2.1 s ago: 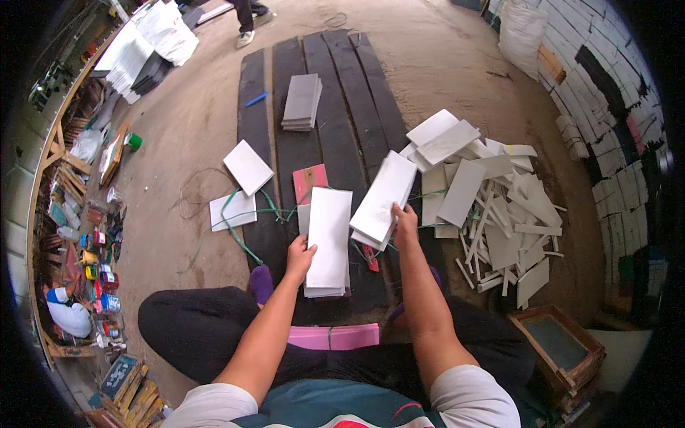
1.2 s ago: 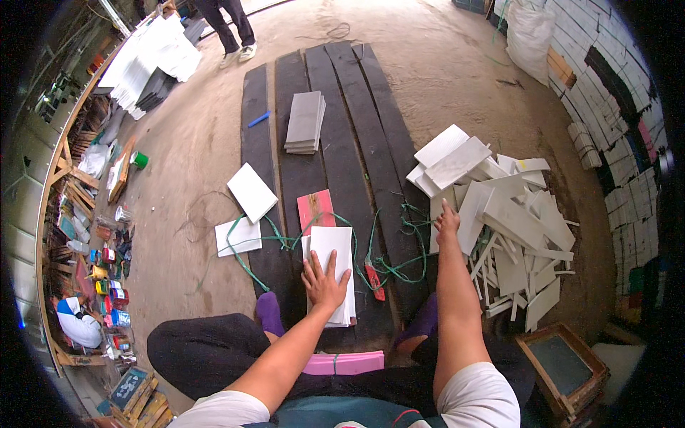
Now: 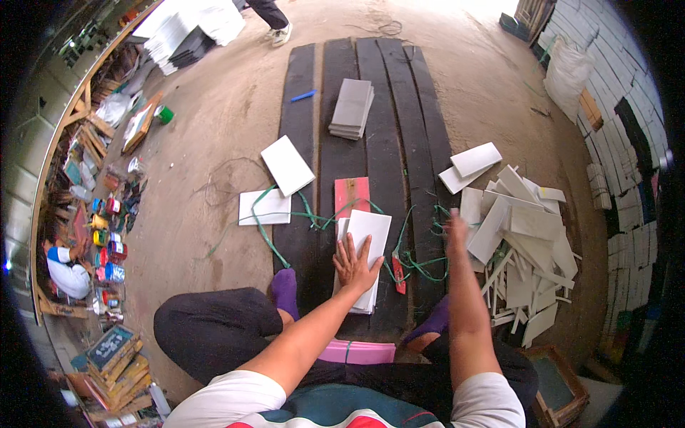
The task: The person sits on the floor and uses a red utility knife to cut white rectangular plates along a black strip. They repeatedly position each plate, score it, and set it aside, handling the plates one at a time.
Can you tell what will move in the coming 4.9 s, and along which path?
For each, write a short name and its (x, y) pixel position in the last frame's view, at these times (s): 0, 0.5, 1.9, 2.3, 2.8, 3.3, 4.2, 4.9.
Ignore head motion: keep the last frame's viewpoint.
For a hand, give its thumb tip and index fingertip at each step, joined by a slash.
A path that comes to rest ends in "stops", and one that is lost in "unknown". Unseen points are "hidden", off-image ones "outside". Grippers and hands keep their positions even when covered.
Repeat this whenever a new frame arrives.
stack of white rectangular plates: (363, 257) (361, 264) (376, 256) (306, 244) (223, 262) (224, 269) (206, 261) (206, 261)
long red board: (352, 197) (352, 197) (352, 197) (352, 197) (352, 197) (352, 197) (358, 245) (365, 242)
left hand: (384, 260)/(371, 236) (359, 261)/(348, 252) (378, 268)/(362, 250) (310, 254)/(310, 247) (225, 268)/(234, 261) (226, 272)/(226, 276) (314, 269)/(302, 262) (313, 275)/(289, 271)
right hand: (458, 213)/(456, 222) (372, 249)/(395, 241) (394, 256)/(384, 255) (338, 244)/(338, 236) (319, 254)/(327, 247) (347, 305)/(335, 290) (356, 298)/(345, 274) (352, 294)/(351, 274)

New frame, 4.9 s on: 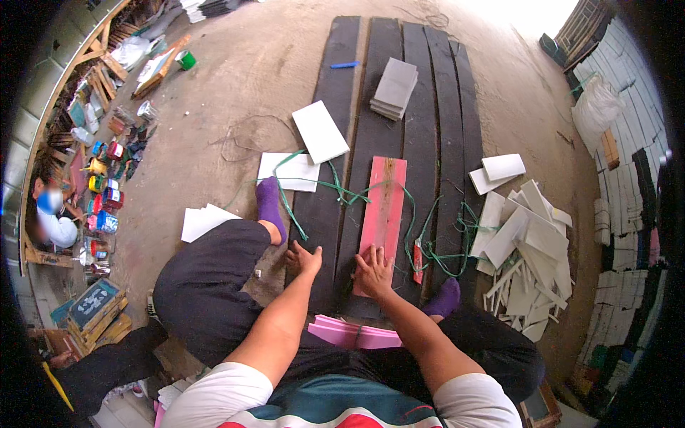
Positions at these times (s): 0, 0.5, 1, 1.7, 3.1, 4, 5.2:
stack of grey plates: (394, 89) (394, 89) (394, 89) (394, 89) (394, 89) (390, 89) (396, 190)
long red board: (381, 223) (392, 213) (394, 213) (392, 212) (403, 208) (410, 212) (410, 212)
left hand: (317, 249)/(292, 242) (305, 244)/(281, 241) (314, 256)/(286, 249) (305, 248)/(270, 252) (326, 188)/(312, 173) (364, 224)/(352, 198) (391, 215)/(383, 209)
right hand: (358, 274)/(360, 254) (372, 267)/(370, 242) (363, 264)/(375, 241) (389, 250)/(409, 242) (378, 236)/(384, 220) (383, 110)/(402, 121) (452, 172)/(458, 159)

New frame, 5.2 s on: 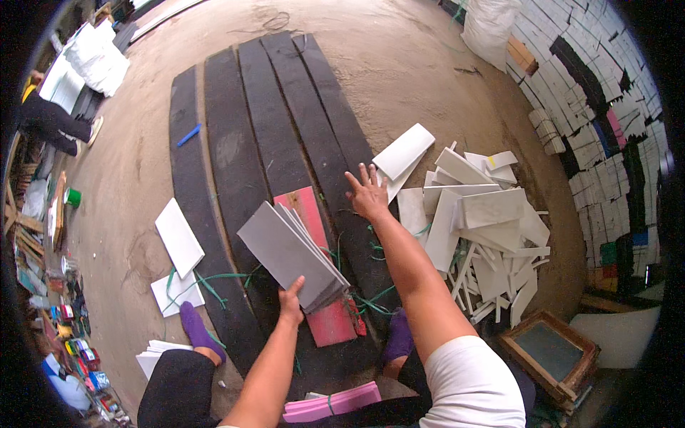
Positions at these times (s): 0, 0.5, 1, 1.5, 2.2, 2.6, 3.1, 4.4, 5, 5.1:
stack of grey plates: (291, 255) (309, 255) (310, 253) (308, 255) (282, 257) (270, 263) (283, 254) (257, 295) (299, 287) (299, 287)
long green twine: (364, 302) (364, 302) (364, 302) (364, 302) (359, 306) (361, 330) stops
short green twine: (378, 248) (378, 248) (378, 248) (378, 248) (378, 248) (411, 231) (419, 170) (522, 215) stops
white scrap plate: hidden (400, 240) (411, 256) (445, 246) (486, 265) (486, 265) (486, 265) (428, 234) (472, 200) (472, 200)
left hand: (303, 280)/(296, 272) (316, 279)/(304, 271) (313, 277)/(302, 269) (312, 275)/(300, 266) (287, 284)/(284, 277) (285, 287)/(269, 276) (300, 281)/(281, 267) (273, 313)/(258, 302) (313, 306)/(303, 293) (314, 307)/(303, 292)
right hand: (349, 192)/(351, 173) (423, 211)/(425, 192) (427, 269)/(423, 231) (452, 262)/(440, 225) (303, 303)/(296, 297) (413, 246)/(418, 237) (418, 177)/(420, 181) (406, 255)/(421, 256) (341, 261)/(351, 243) (309, 287)/(321, 260)

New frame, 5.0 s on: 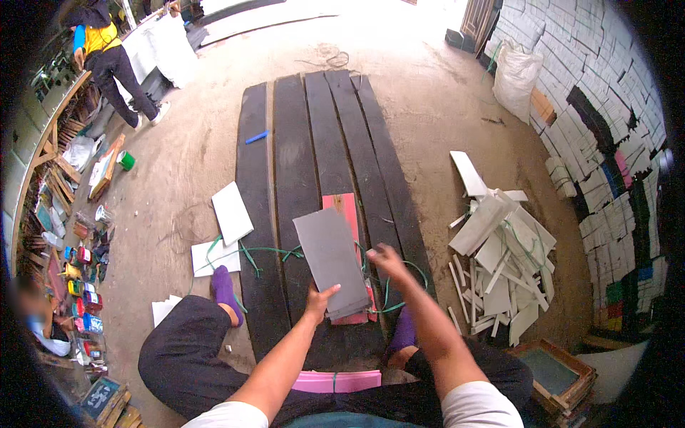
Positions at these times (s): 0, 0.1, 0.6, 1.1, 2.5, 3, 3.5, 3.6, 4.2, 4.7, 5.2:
stack of grey plates: (332, 262) (333, 261) (324, 283) (287, 299) (279, 300) (279, 300) (282, 300) (284, 300) (216, 260) (170, 274) (180, 265)
long red board: (347, 230) (347, 230) (347, 230) (347, 230) (362, 248) (406, 237) stops
red utility knife: (370, 305) (370, 305) (370, 305) (368, 291) (396, 275) (430, 266) (384, 262) (374, 267) (339, 258) (329, 265) (377, 254)
long green twine: (385, 284) (385, 284) (385, 284) (360, 290) (381, 266) (399, 267) (367, 268) (360, 267) (326, 260) (320, 263) (354, 258)
left hand: (338, 287)/(330, 278) (338, 288)/(330, 278) (322, 287)/(320, 285) (288, 301)/(282, 300) (368, 291)/(365, 280) (389, 290)/(380, 276) (282, 303)/(268, 312) (286, 301)/(276, 310) (216, 259)/(218, 259) (171, 277)/(178, 291) (275, 305)/(246, 304)
right hand: (368, 253)/(377, 245) (339, 267)/(351, 252) (343, 277)/(346, 276) (358, 300)/(382, 286) (387, 280)/(399, 272) (429, 269)/(436, 263) (388, 270)/(390, 260) (379, 273)/(380, 262) (348, 265)/(350, 253) (339, 271)/(340, 258) (382, 265)/(385, 253)

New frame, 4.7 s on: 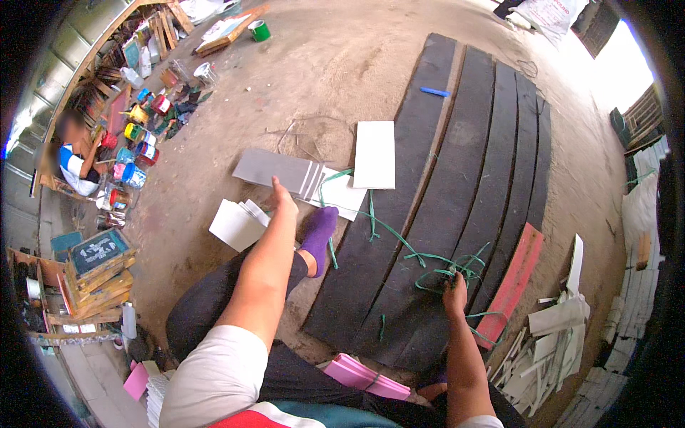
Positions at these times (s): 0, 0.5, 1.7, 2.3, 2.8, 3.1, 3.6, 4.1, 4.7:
stack of grey plates: (278, 173) (297, 171) stops
red utility knife: (452, 276) (491, 295) hidden (470, 317) stops
long green twine: (444, 267) (469, 280) (466, 291) stops
long black strip: (394, 193) (394, 193) (442, 205) (526, 201) (507, 230) (496, 240) (479, 230) (469, 256) (469, 256)
tied bundle of pink sheets: (368, 378) (368, 378) (368, 378) (368, 378) (368, 378) (368, 378) (360, 387) (361, 398) (331, 398)
left hand: (277, 176)/(273, 191) (368, 270)/(343, 252) (423, 252)/(421, 251) (441, 279)/(432, 273) (486, 289)/(493, 259) (384, 380)/(396, 363) (357, 395)/(367, 385) (358, 356)/(343, 342) (337, 358)/(318, 364)
right hand: (448, 281)/(457, 271) (482, 302)/(491, 294) (462, 273)/(463, 268) (555, 303)/(561, 282) (550, 317)/(555, 309) (538, 316)/(541, 312) (537, 304)/(540, 298) (388, 393)/(396, 380) (345, 414)/(360, 400)

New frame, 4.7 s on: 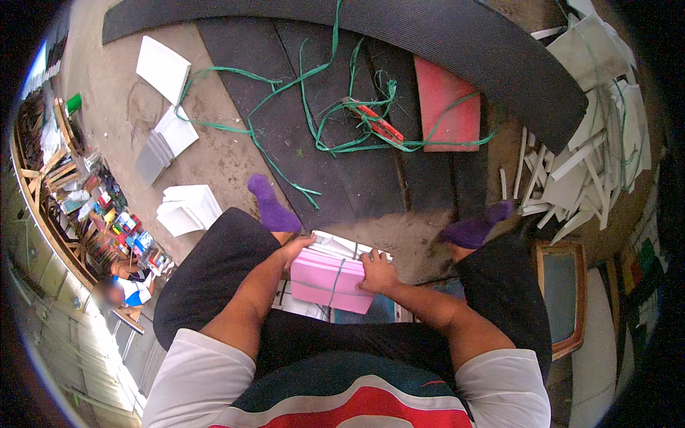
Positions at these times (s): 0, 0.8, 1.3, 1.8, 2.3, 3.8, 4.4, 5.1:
red utility knife: (375, 121) (375, 121) (375, 121) (375, 121) (364, 111) hidden hidden (170, 239)
long green twine: (321, 107) (321, 107) (321, 107) (321, 107) (323, 120) hidden (83, 400) (109, 340)
tied bundle of pink sheets: (333, 280) (371, 283) (377, 282) (395, 263) (397, 253) stops
left hand: (316, 236)/(316, 246) (347, 251)/(350, 258) (352, 250)/(349, 250) (384, 241)/(376, 248) (368, 147)/(346, 124) unknown
right hand: (359, 286)/(368, 260) (377, 281)/(380, 245) (380, 276)/(379, 246) (397, 270)/(391, 230) (377, 126)/(392, 110) unknown

